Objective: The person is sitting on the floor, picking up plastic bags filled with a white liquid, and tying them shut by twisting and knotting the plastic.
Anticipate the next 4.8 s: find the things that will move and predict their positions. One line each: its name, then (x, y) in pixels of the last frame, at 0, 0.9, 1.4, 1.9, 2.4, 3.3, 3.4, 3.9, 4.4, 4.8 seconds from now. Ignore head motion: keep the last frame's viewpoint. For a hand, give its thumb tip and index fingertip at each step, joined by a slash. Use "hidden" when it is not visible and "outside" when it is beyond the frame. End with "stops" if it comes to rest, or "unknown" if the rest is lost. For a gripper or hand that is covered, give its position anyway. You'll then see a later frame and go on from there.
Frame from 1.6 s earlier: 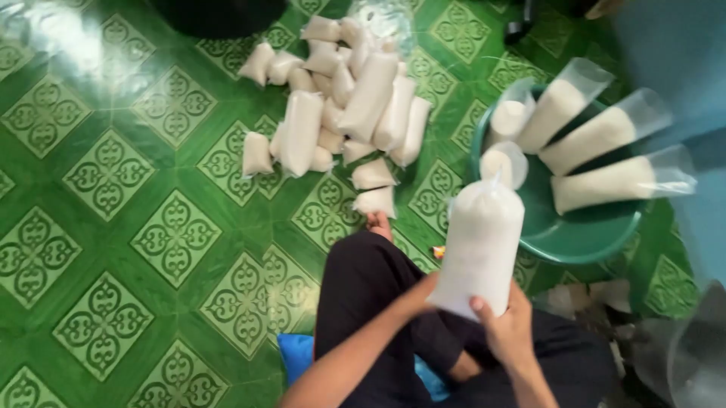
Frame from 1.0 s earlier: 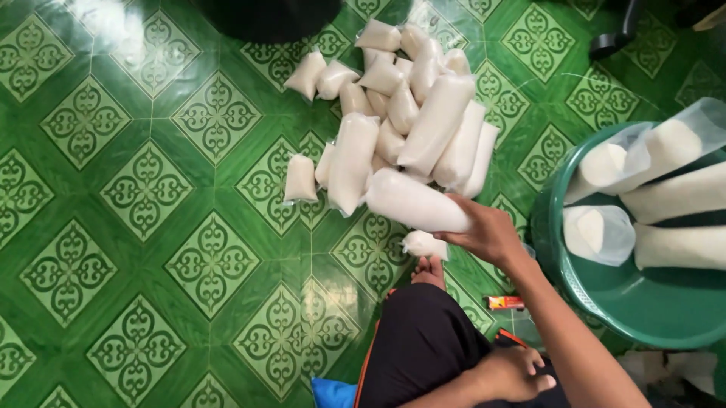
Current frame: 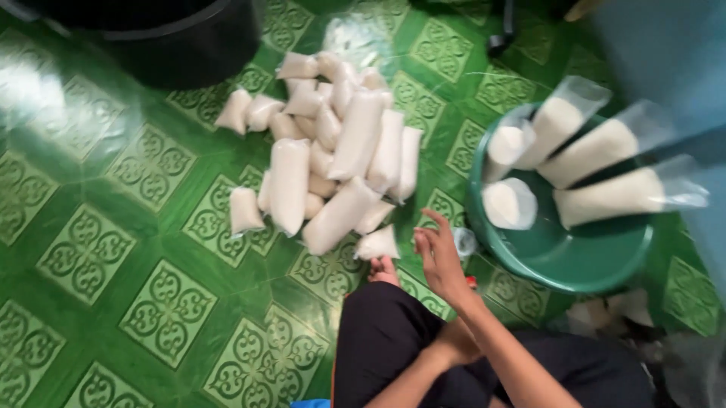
clear plastic bag with white filling: (506, 204) (506, 204) (506, 204) (501, 207) (532, 208) outside outside outside outside outside
left hand: (486, 338)/(482, 337) (483, 379)/(476, 355) (480, 370)/(479, 346) (479, 369)/(479, 347) (480, 364)/(481, 344) outside/(659, 401) outside outside outside outside
right hand: (418, 237)/(413, 240) (511, 368)/(510, 355) (514, 263)/(538, 238) (510, 225)/(517, 218) (568, 220)/(570, 211) outside outside outside (580, 405)/(639, 391) outside/(717, 330)

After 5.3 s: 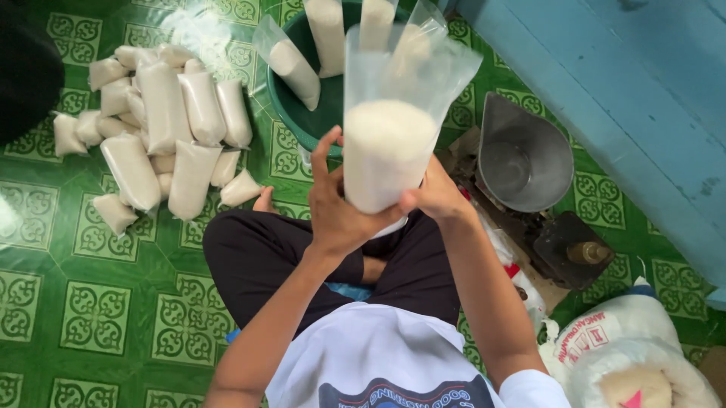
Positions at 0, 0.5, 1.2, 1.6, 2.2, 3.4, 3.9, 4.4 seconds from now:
clear plastic bag with white filling: (388, 147) (424, 110) (444, 105) (422, 162) (403, 173) (382, 205) (374, 217) (366, 223)
left hand: (412, 202)/(335, 130) (472, 354)/(487, 301) (423, 255)/(415, 227) (389, 253)/(380, 166) (395, 240)/(370, 174) (397, 249)/(348, 170) (390, 244)/(358, 201) (381, 247)/(360, 196)
right hand: (401, 222)/(366, 123) (428, 116)/(428, 81) (438, 114)/(454, 76) (397, 196)/(425, 136) (406, 267)/(411, 176) (425, 193)/(385, 167) (422, 199)/(407, 160) (379, 247)/(398, 174)

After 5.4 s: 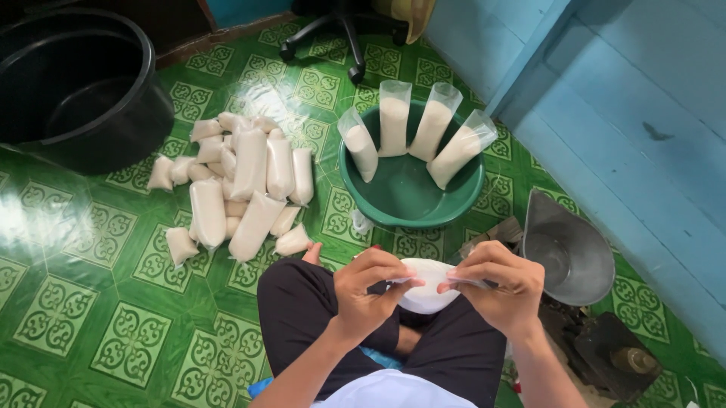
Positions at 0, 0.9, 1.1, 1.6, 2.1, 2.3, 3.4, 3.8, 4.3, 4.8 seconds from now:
clear plastic bag with white filling: (427, 287) (406, 275) (395, 274) (387, 293) (384, 292) (383, 292) (374, 295) (377, 299) (377, 302) (381, 298)
left hand: (423, 277)/(412, 273) (402, 264)/(396, 266) (389, 268)/(383, 267) (383, 292)/(377, 286) (379, 312)/(356, 257) (387, 323)/(376, 261) (393, 310)/(386, 284) (395, 314)/(387, 289) (394, 320)/(391, 292) (397, 314)/(392, 287)
right hand: (445, 272)/(453, 280) (436, 262)/(435, 262) (422, 262)/(423, 267) (410, 281)/(410, 283) (411, 284)/(412, 286) (408, 284)/(409, 285) (370, 283)/(389, 281) (386, 290)/(398, 288) (390, 301)/(403, 305) (395, 295)/(407, 294)

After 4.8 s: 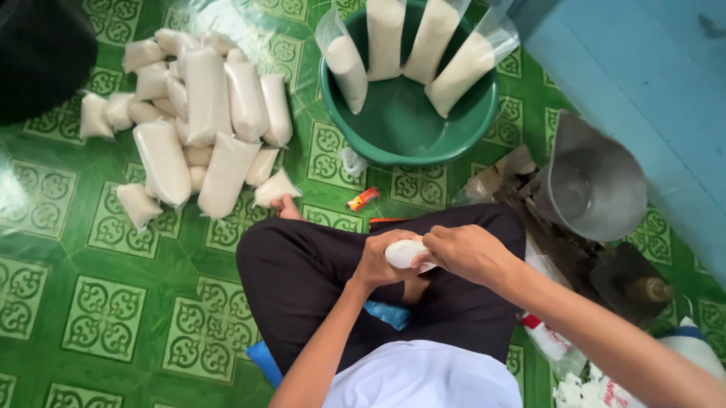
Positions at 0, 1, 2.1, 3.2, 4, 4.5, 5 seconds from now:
clear plastic bag with white filling: (406, 254) (409, 248) (401, 254) (423, 261) (407, 264) (416, 299) (437, 324)
left hand: (425, 270)/(418, 240) (425, 257)/(417, 230) (436, 269)/(376, 245) (454, 296)/(441, 236) (431, 275)/(419, 244) (428, 317)/(420, 298) (439, 351)/(444, 315)
right hand: (424, 251)/(437, 248) (437, 241)/(437, 243) (414, 264)/(413, 261) (438, 270)/(409, 264) (420, 273)/(419, 228) (432, 256)/(445, 277) (486, 271)/(499, 295)

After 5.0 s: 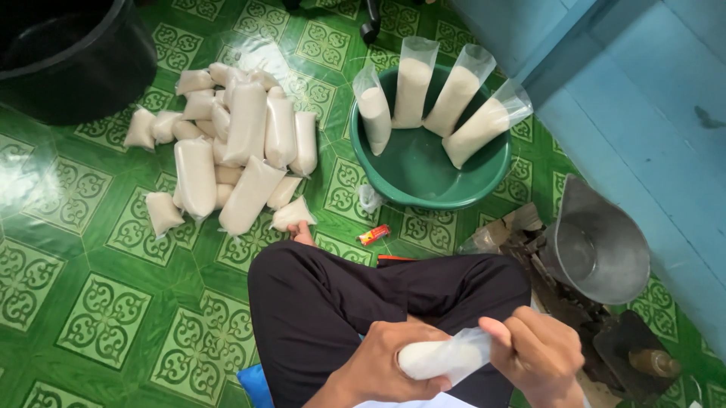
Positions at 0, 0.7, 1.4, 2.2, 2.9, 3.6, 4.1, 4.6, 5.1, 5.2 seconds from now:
clear plastic bag with white filling: (440, 357) (455, 293) (531, 300) (596, 315) (594, 319) (568, 325) (556, 327) (529, 324) (542, 331) (545, 332)
left hand: (440, 385)/(448, 349) (449, 284)/(444, 281) (542, 285)/(540, 284) (592, 295)/(598, 291) (575, 336)/(580, 265) (534, 313)/(517, 297) (541, 303)/(531, 296) (534, 300)/(527, 292) (538, 318)/(533, 307) (538, 321)/(533, 310)
right hand: (492, 309)/(504, 335) (462, 272)/(503, 295) (553, 305)/(553, 284) (649, 304)/(643, 318) (622, 313)/(628, 319) (621, 321)/(620, 323) (573, 349)/(592, 301) (556, 327)/(564, 324) (572, 337)/(586, 330) (576, 339)/(593, 334)

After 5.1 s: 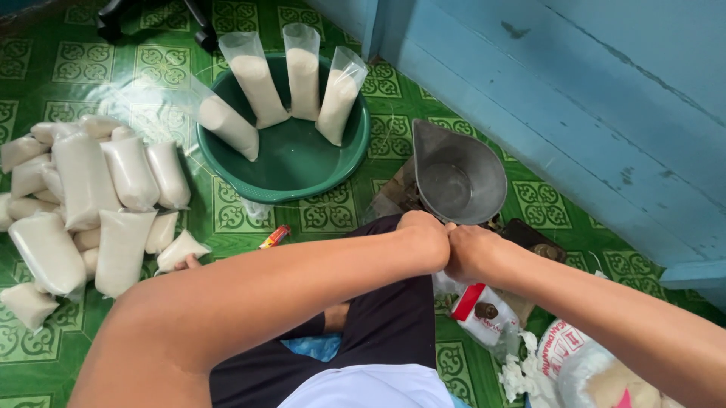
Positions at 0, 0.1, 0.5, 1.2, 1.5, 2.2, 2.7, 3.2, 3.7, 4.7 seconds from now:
clear plastic bag with white filling: (424, 268) (426, 268) (435, 269) (430, 264) (434, 263) (429, 261) (428, 266) (418, 280) (419, 303) (416, 297)
left hand: (428, 256)/(423, 247) (429, 258)/(425, 250) (421, 257)/(419, 246) (430, 245)/(418, 240) (426, 245)/(416, 243) (411, 245)/(402, 258) (408, 259)/(398, 268) (428, 271)/(399, 283) (431, 277)/(410, 316) (413, 280)/(409, 306)
right hand: (445, 263)/(457, 251) (447, 264)/(462, 253) (464, 253)/(467, 253) (445, 246)/(458, 250) (450, 247)/(461, 252) (453, 260)/(464, 265) (456, 266)/(459, 263) (441, 272)/(472, 280) (438, 289)/(464, 307) (435, 291)/(441, 305)

